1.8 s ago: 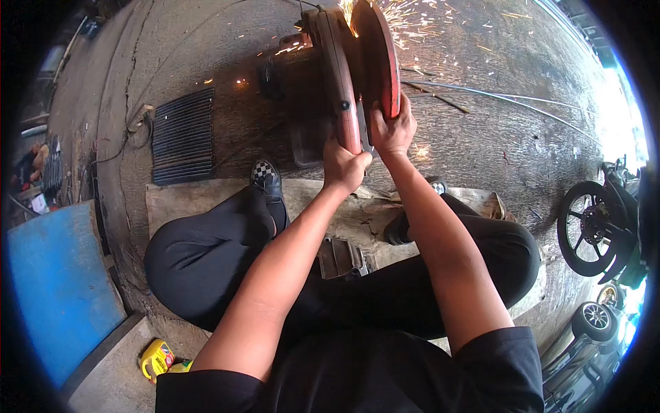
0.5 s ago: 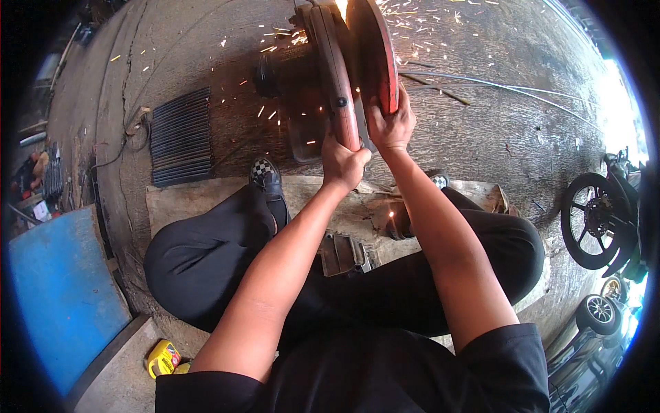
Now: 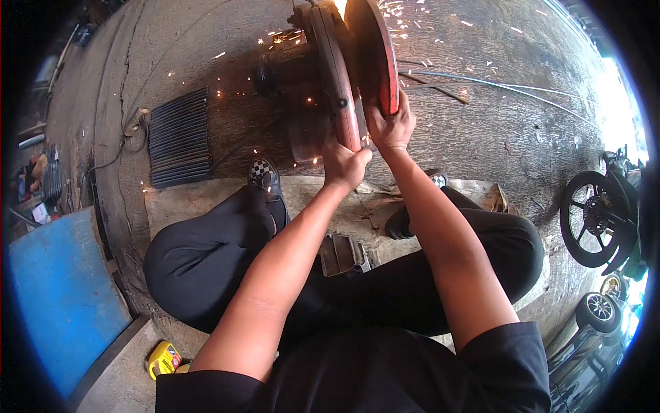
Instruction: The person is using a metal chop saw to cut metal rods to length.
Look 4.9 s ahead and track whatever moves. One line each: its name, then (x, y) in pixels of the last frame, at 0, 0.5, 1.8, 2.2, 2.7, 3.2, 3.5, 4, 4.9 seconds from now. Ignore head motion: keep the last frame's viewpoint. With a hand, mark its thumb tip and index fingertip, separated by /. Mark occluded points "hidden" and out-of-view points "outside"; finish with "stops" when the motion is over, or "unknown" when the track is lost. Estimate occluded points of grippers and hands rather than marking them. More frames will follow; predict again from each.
red chop saw head: (359, 59) (360, 60) (367, 1) (370, 2) (371, 7) (368, 13) stops
left hand: (364, 150)/(353, 131) (365, 151)/(352, 130) outside/(352, 4) outside/(350, 0) outside/(351, 0) outside/(353, 2) stops
right hand: (374, 102)/(391, 85) (373, 106)/(389, 89) (361, 157)/(349, 161) (312, 203)/(315, 192) (327, 188)/(330, 187) (351, 156)/(366, 157) (300, 206)/(303, 200) (351, 158)/(361, 155) (345, 162)/(359, 166)

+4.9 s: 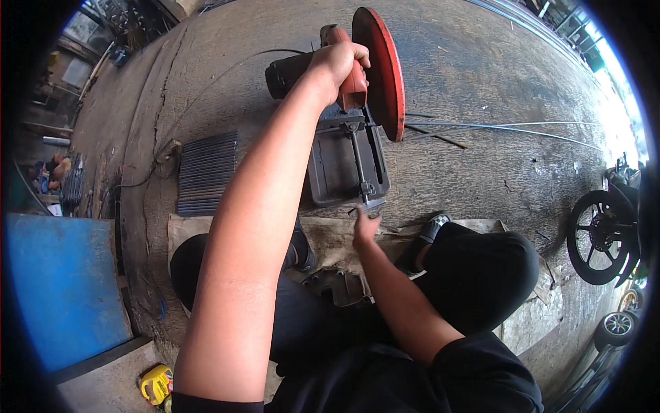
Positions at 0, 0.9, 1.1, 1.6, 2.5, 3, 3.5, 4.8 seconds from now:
short steel rod: (332, 128) (332, 128) (316, 131) (302, 135) (255, 18) outside outside (429, 129)
left hand: (366, 62)/(362, 64) (297, 145)/(294, 150) (296, 146)/(297, 154) (278, 137)/(285, 140) (235, 31)/(229, 23) (310, 1)/outside (373, 21)/(369, 11) (334, 41)/(315, 34)
right hand: (358, 207)/(371, 212) (380, 202)/(378, 205) (383, 206)/(381, 208) (342, 211)/(366, 202) (326, 14)/(310, 25) (394, 6)/(383, 10) (392, 24)/(392, 3) (395, 137)/(388, 146)

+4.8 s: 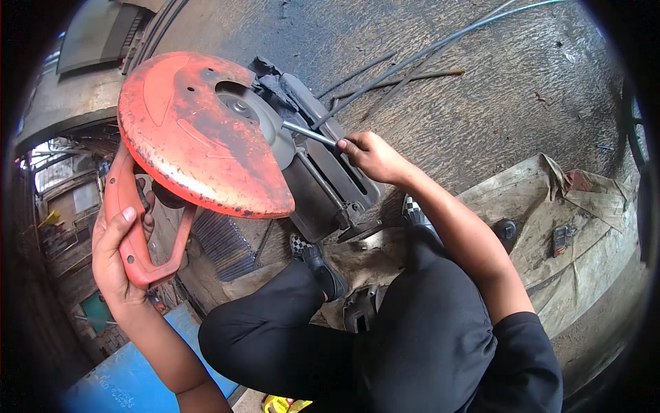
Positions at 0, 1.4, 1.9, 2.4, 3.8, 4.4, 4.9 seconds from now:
short steel rod: (349, 148) (340, 157) (356, 142) (354, 140) (347, 157) (342, 164) (343, 163)
left hand: (129, 208)/(130, 183) (111, 202)/(118, 185) (122, 201)/(125, 182) (121, 199)/(125, 175) (124, 198)/(125, 179) (118, 201)/(123, 184) (117, 199)/(125, 178)
right hand: (340, 144)/(343, 152) (331, 155)/(334, 162) (344, 148)/(339, 137) (340, 145)/(334, 131) (337, 151)/(337, 167) (330, 160)/(334, 179) (329, 161)/(334, 173)

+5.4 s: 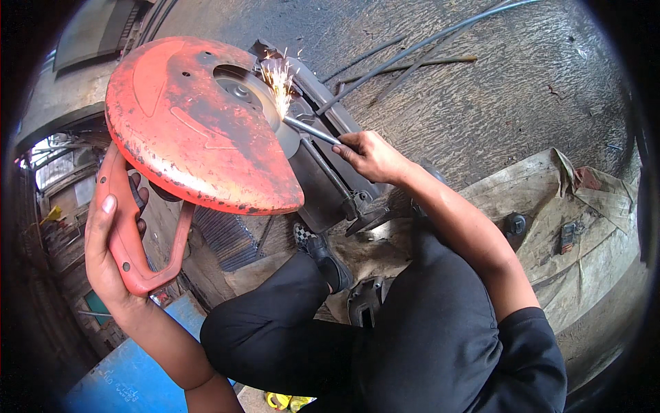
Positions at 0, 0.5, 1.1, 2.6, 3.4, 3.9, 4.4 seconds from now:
short steel rod: (351, 149) (350, 147) (351, 144) (374, 124) (369, 117) (374, 110) (379, 104)
right hand: (338, 151)/(341, 152) (336, 150)/(339, 147) (340, 149)/(338, 137) (356, 130)/(350, 119) (350, 121)/(351, 115) (352, 118)/(348, 107) (355, 112)/(345, 107)

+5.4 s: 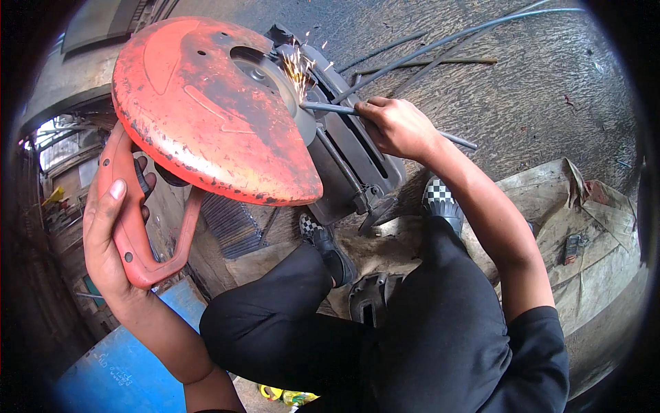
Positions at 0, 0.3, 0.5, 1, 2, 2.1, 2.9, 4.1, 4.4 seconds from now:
short steel rod: (390, 118) (391, 117) (392, 116) (392, 123) (401, 85) (400, 79) (383, 52) (380, 54) (395, 77)
right hand: (372, 125)/(360, 109) (373, 122)/(356, 103) (375, 123)/(358, 104) (372, 120)/(372, 119) (374, 100)/(364, 91) (373, 91)/(364, 86) (359, 69)/(347, 62) (367, 69)/(357, 69) (377, 80)/(374, 75)

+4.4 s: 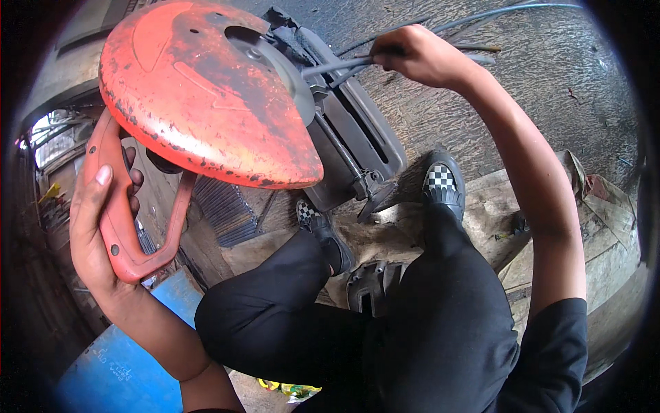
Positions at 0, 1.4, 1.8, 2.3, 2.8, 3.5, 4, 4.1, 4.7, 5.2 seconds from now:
short steel rod: (398, 59) (394, 49) (387, 37) (391, 53) (408, 115) (427, 97) (405, 89) (401, 85) (393, 89) (399, 76)
left hand: (99, 165)/(109, 148) (101, 167)/(110, 149) (102, 169)/(109, 146) (98, 167)/(111, 135) (104, 165)/(111, 133) (104, 168)/(111, 139) (111, 172)/(116, 138) (108, 170)/(114, 137) (106, 173)/(113, 139) (102, 171)/(111, 140)
right hand: (378, 61)/(375, 57) (375, 60)/(361, 52) (371, 55)/(357, 53) (374, 72)/(365, 64) (404, 114)/(390, 113) (438, 91)/(429, 85) (391, 88)/(385, 88) (385, 85)/(379, 85) (374, 91)/(365, 87) (393, 68)/(385, 58)

